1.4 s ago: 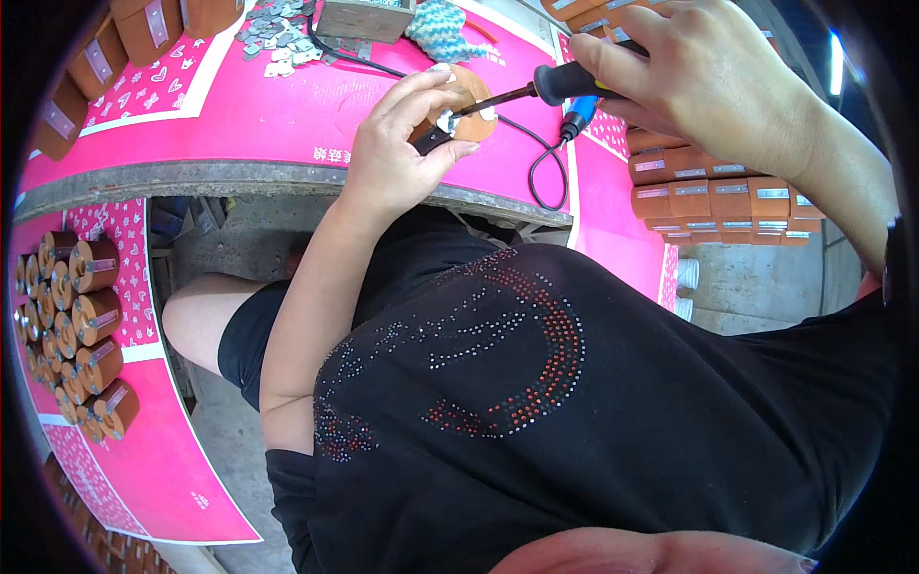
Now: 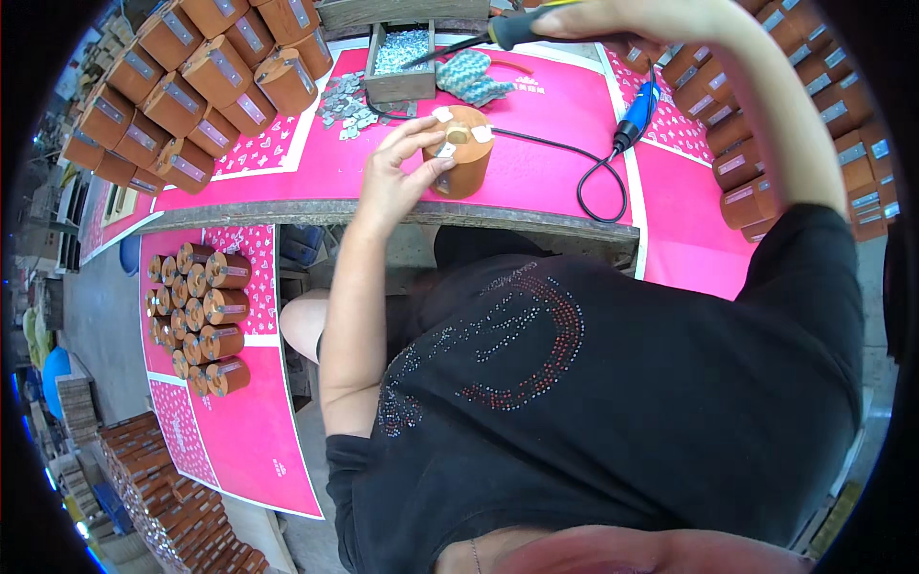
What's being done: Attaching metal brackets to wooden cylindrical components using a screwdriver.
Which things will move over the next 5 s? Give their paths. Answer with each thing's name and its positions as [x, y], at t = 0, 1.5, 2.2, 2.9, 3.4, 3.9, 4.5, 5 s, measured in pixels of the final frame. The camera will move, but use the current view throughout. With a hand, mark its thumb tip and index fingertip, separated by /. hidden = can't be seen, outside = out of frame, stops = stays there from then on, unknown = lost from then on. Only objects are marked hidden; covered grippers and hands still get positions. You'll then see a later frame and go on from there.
wooden cylinder with metal brackets: [459, 151] [460, 145] [464, 137] [416, 136] [415, 131] [422, 124] [423, 123] [422, 146]
black and yellow screwdriver: [505, 30] [549, 123] [561, 116] [562, 119] [548, 120] stops
left hand: [455, 158]/[448, 130] [460, 166]/[438, 144] [490, 154]/[471, 131] [408, 168]/[409, 139] [433, 151]/[412, 135] [446, 125]/[419, 97] [450, 126]/[427, 100] [434, 105]/[417, 100]
right hand: [552, 38]/[586, 48] [571, 129]/[555, 140] [583, 124]/[567, 136] [582, 128]/[566, 137] [570, 128]/[556, 139] stops

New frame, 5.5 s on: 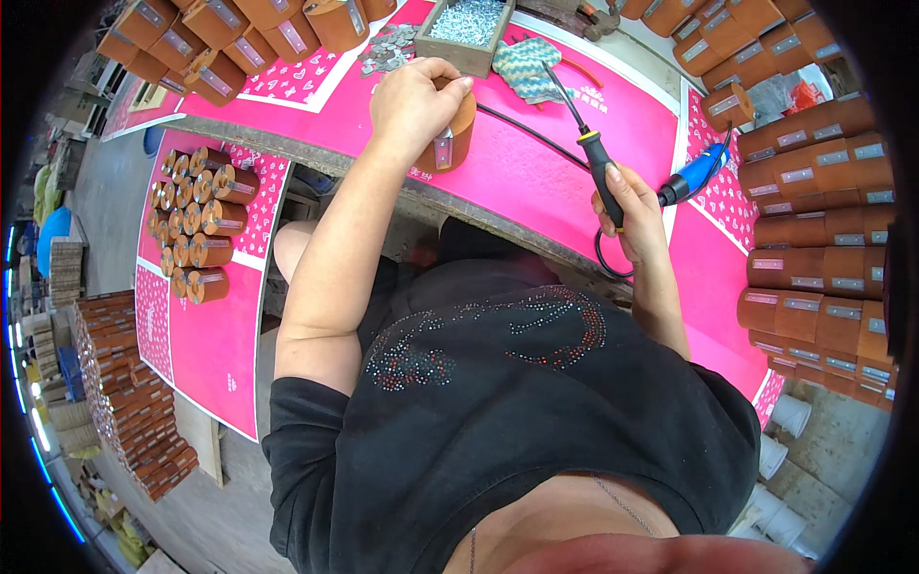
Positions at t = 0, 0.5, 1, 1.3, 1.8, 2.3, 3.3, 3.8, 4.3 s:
wooden cylinder with metal brackets: [447, 128] [440, 120] [439, 111] [403, 127] [229, 271] [231, 249] stops
black and yellow screwdriver: [592, 145] [601, 149] [584, 138] [573, 130] [463, 112] [420, 115] [489, 99] [488, 88] [490, 85]
left hand: [469, 80]/[454, 80] [455, 138]/[405, 73] [452, 155]/[431, 105] [415, 172]/[385, 137] [244, 269]/[224, 274] [245, 252]/[228, 251] outside [110, 194]/[114, 186] outside/[528, 546]
right hand: [613, 164]/[593, 167] [620, 168]/[600, 168] [606, 158]/[591, 161] [605, 146]/[593, 159] [497, 115]/[497, 129] [446, 120]/[451, 127] [502, 134]/[492, 127] [502, 124]/[495, 119] [497, 114]/[495, 114]

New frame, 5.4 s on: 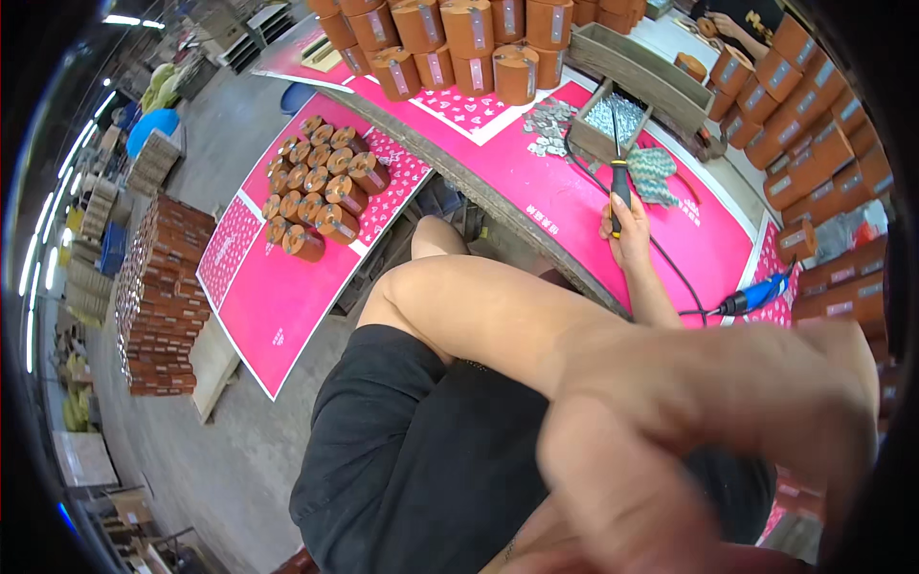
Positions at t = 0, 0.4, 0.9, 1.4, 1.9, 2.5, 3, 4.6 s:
black and yellow screwdriver: [619, 172] [587, 202] [515, 128] [526, 133] stops
left hand: [712, 538]/[796, 512] [595, 221]/[604, 188] [541, 202]/[523, 161] [535, 205]/[531, 181] [520, 170]/[509, 133] [509, 165]/[501, 131] [504, 163]/[497, 130] [494, 167]/[486, 132]
right hand: [614, 194]/[612, 197] [570, 213]/[579, 191] [516, 153]/[520, 138] [539, 184]/[543, 161] [667, 195]/[678, 174] [801, 276]/[807, 272] [845, 210]/[849, 211] [859, 193]/[863, 196]

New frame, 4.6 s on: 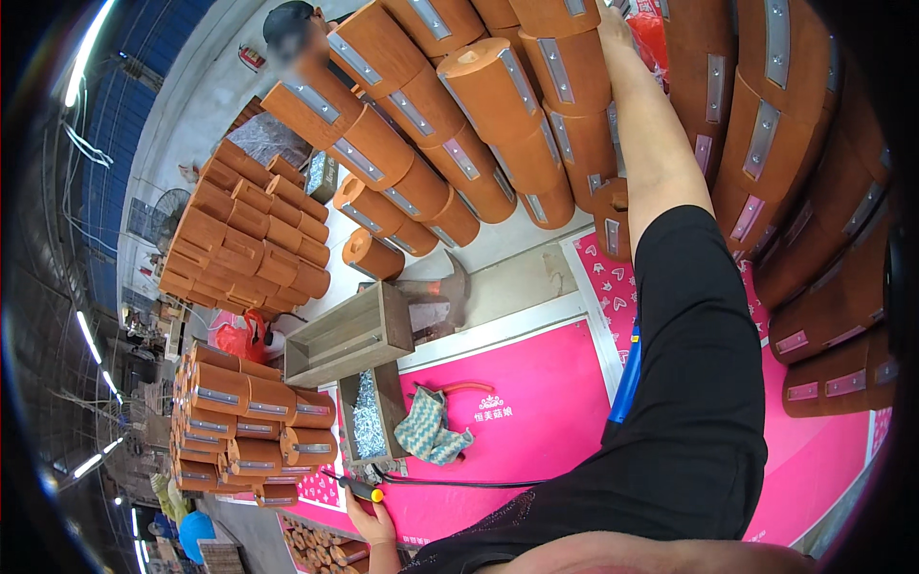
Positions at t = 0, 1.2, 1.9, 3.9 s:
green and white package: hidden [623, 48] [655, 13] [536, 234]
right hand: [584, 13]/[589, 5] [645, 34]/[662, 74] [614, 29]/[632, 34] outside

